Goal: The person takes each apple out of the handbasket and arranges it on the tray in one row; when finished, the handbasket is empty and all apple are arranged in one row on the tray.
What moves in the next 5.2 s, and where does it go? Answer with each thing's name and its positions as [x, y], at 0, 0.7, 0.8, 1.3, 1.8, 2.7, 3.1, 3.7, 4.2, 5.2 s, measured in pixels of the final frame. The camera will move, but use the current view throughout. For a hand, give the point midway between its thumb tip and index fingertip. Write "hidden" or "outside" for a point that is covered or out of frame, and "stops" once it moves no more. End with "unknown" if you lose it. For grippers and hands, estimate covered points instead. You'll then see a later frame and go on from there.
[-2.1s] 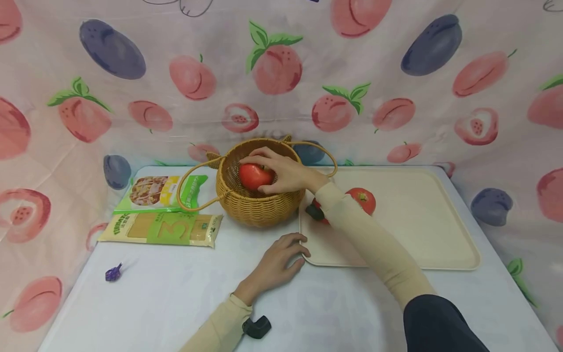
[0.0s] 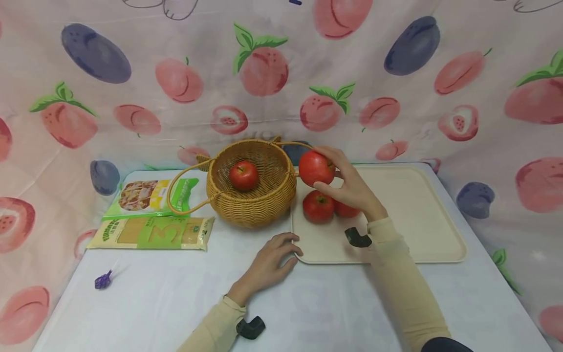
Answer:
red apple: [316, 168] [336, 175] [338, 177] [352, 181] [361, 183] [375, 188] [380, 189] [383, 194] [381, 199] [378, 199]
right hand: [316, 167] [335, 175] [337, 176] [350, 180] [359, 182] [373, 185] [376, 187] [378, 191] [375, 194] [373, 195]

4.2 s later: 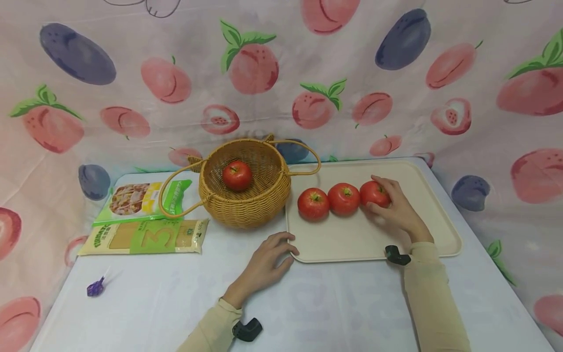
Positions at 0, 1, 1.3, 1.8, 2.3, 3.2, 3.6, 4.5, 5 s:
right hand: [370, 191] [368, 191] [368, 187] [359, 178] [341, 175] [304, 170] [289, 170] [257, 173] [246, 176]

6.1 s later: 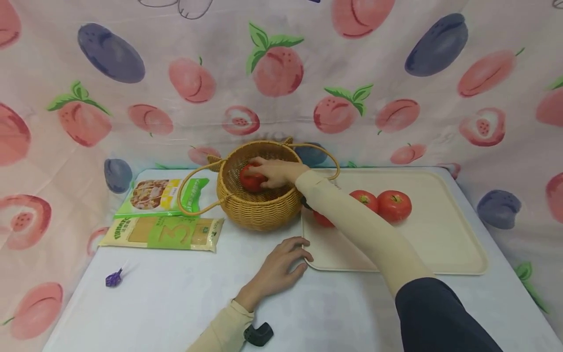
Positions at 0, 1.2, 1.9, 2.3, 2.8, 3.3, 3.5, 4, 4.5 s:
red apple: [252, 177] [261, 184] [261, 187] [258, 180] [263, 171] [271, 166] [272, 166] [282, 163] [300, 161]
right hand: [253, 180] [259, 191] [257, 189] [254, 181] [258, 173] [266, 167] [267, 167] [279, 162] [297, 160]

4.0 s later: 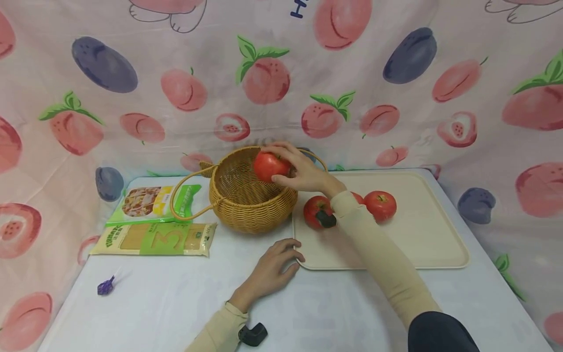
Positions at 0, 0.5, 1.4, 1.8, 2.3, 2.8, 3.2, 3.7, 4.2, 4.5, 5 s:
red apple: [272, 166] [288, 164] [322, 172] [337, 178] [353, 187] [369, 188] [380, 186] [395, 187] [406, 189] [411, 191] [413, 199]
right hand: [268, 165] [286, 163] [322, 173] [336, 178] [353, 187] [368, 187] [378, 186] [393, 184] [404, 185] [408, 187] [410, 192]

